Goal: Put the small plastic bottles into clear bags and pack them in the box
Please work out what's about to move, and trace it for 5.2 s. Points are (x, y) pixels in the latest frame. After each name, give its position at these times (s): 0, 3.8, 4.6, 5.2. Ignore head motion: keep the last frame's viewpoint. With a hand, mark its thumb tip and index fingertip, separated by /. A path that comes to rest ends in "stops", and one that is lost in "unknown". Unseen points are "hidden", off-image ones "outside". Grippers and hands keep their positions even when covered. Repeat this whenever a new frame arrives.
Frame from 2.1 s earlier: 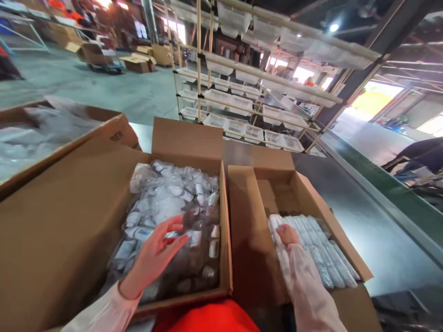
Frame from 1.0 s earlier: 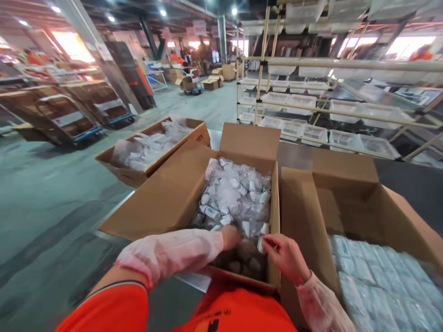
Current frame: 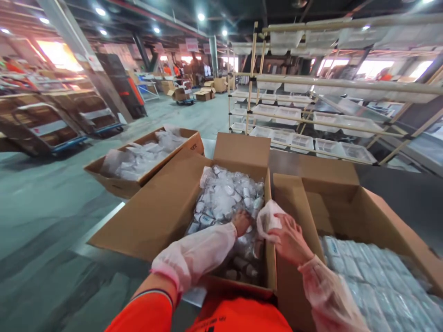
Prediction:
small bottle in a clear bubble bag: (269, 221) (258, 245) (303, 245) (324, 245)
left hand: (249, 226)/(252, 226) (256, 239)/(253, 241) (257, 243)/(254, 227) (244, 228)/(246, 229)
right hand: (273, 238)/(268, 233) (261, 267)/(262, 249) unknown

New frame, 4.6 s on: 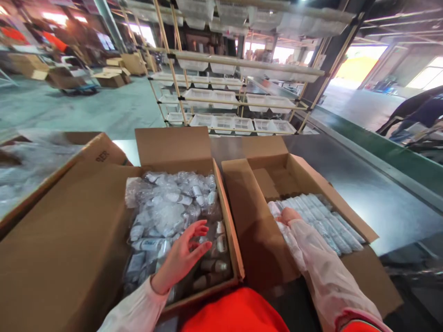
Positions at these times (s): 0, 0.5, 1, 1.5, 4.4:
small bottle in a clear bubble bag: (257, 217) (273, 208) hidden hidden hidden
small bottle in a clear bubble bag: hidden hidden (208, 234) (195, 221) (198, 244)
left hand: (209, 241)/(206, 224) (197, 229)/(200, 229) (215, 233)/(214, 229) (179, 234)/(185, 208) (192, 265)/(202, 248)

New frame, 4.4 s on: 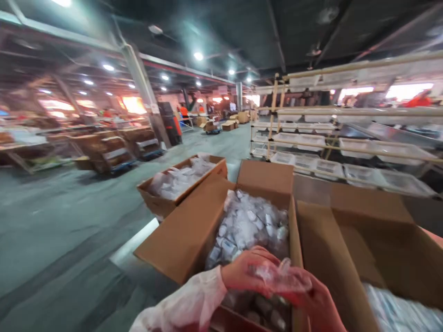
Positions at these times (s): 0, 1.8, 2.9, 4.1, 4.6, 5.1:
cardboard box of loosely piled bottles: (249, 240) (249, 240) (247, 264) (245, 255) (249, 249) (253, 257)
cardboard box of neatly packed bottles: (384, 281) (384, 281) hidden hidden (398, 288) (398, 288)
left hand: (277, 292)/(283, 283) outside outside outside outside (255, 227)/(256, 231)
right hand: (291, 280)/(288, 281) outside unknown

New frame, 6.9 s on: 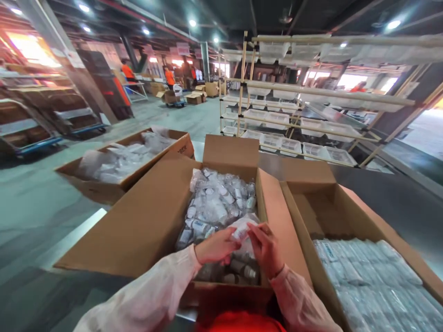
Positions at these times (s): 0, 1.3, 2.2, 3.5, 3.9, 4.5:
small bottle in a clear bubble bag: (243, 232) (248, 249) (259, 251) hidden hidden hidden
left hand: (240, 241)/(244, 239) (257, 251)/(261, 241) (242, 257)/(246, 246) (227, 202)/(224, 198) (230, 206)/(231, 208) (226, 209)/(227, 210)
right hand: (250, 233)/(244, 224) (246, 268)/(248, 239) (268, 240)/(258, 234) unknown

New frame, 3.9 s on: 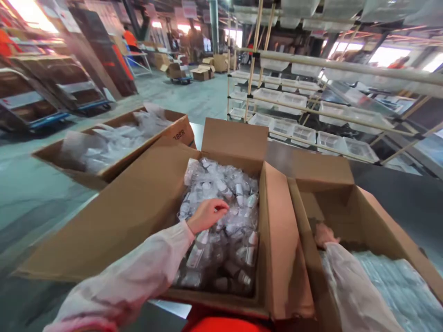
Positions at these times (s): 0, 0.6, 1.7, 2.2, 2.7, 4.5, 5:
small bottle in a clear bubble bag: hidden (222, 211) (226, 251) (242, 243) (237, 282) hidden (320, 241)
left hand: (226, 208)/(229, 209) (223, 209)/(224, 210) (209, 209)/(210, 200) (236, 244)/(240, 240) (230, 277)/(237, 264) (217, 198)/(219, 200) (226, 213)/(225, 208)

